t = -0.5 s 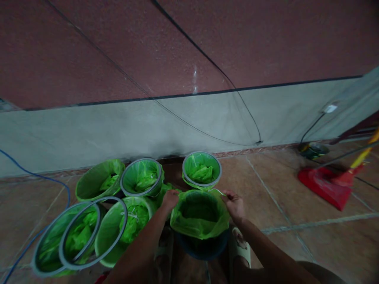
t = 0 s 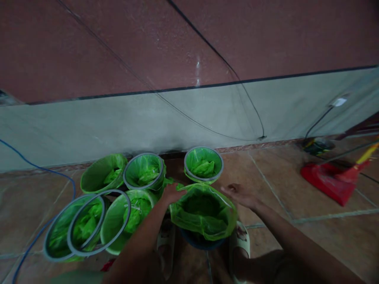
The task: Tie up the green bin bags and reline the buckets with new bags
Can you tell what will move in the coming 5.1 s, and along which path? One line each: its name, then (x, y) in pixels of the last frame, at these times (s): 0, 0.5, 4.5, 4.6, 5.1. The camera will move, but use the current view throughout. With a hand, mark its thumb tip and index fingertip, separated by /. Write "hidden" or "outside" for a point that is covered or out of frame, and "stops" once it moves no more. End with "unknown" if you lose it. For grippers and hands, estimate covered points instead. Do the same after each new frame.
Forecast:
green bin bag with white drawstring: (203, 211) (204, 217) (202, 202) (202, 206) (207, 204)
left hand: (185, 193)/(177, 186) (181, 187)/(183, 190) (162, 201)/(164, 199) (162, 208)/(164, 205) (186, 203)/(186, 193)
right hand: (221, 189)/(226, 191) (216, 202)/(218, 207) (241, 184)/(239, 187) (244, 186)/(241, 188) (238, 189)/(237, 192)

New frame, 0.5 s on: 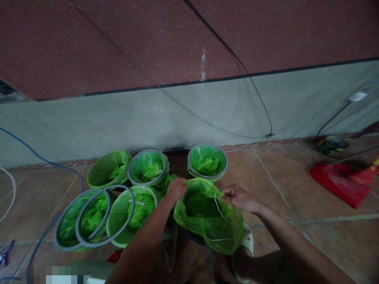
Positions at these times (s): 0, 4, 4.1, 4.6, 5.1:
green bin bag with white drawstring: (207, 215) (205, 200) (206, 204) (210, 202) (205, 200)
left hand: (184, 185)/(186, 188) (165, 198)/(167, 196) (165, 204)/(167, 202) (189, 200)/(189, 191) (223, 215)/(221, 201)
right hand: (219, 200)/(222, 205) (247, 183)/(243, 186) (249, 185)/(245, 187) (243, 188)/(241, 191) (240, 186)/(238, 190)

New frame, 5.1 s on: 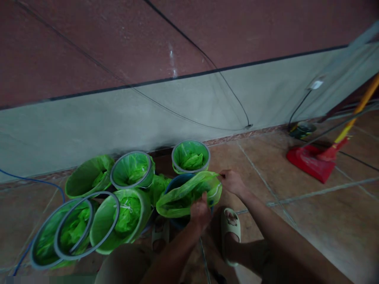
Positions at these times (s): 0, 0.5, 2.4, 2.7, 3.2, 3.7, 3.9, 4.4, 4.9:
green bin bag with white drawstring: (189, 195) (187, 197) (191, 200) (194, 198) (188, 206) (189, 205) (190, 208) (192, 205) (188, 203)
left hand: (207, 207)/(205, 194) (201, 201)/(204, 203) (177, 185)/(180, 187) (176, 177)/(176, 179) (187, 179)/(189, 177) (186, 185)/(191, 190) (192, 191)/(194, 197) (192, 186)/(196, 196) (185, 190)/(189, 193)
right hand: (220, 177)/(219, 180) (218, 175)/(218, 178) (214, 197)/(210, 199) (211, 172)/(207, 173) (181, 190)/(185, 190) (194, 166)/(195, 165) (186, 168)/(185, 164) (190, 173)/(190, 175) (190, 184)/(196, 187)

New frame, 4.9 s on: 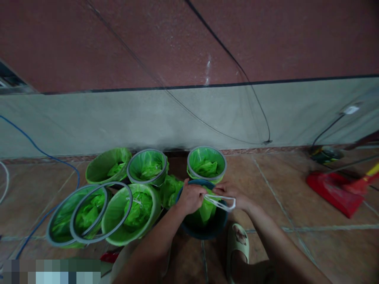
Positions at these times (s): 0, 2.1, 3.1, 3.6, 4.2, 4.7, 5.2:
right hand: (210, 190)/(216, 194) (226, 171)/(223, 175) (207, 189)/(207, 193) (210, 192)/(209, 196) (202, 193)/(204, 197) unknown

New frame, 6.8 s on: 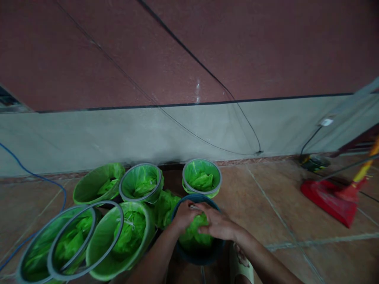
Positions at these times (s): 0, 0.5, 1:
green bin bag with white drawstring: (196, 234) (198, 229) (205, 230)
left hand: (199, 212)/(198, 208) (203, 205)/(196, 190) (203, 205)/(203, 212)

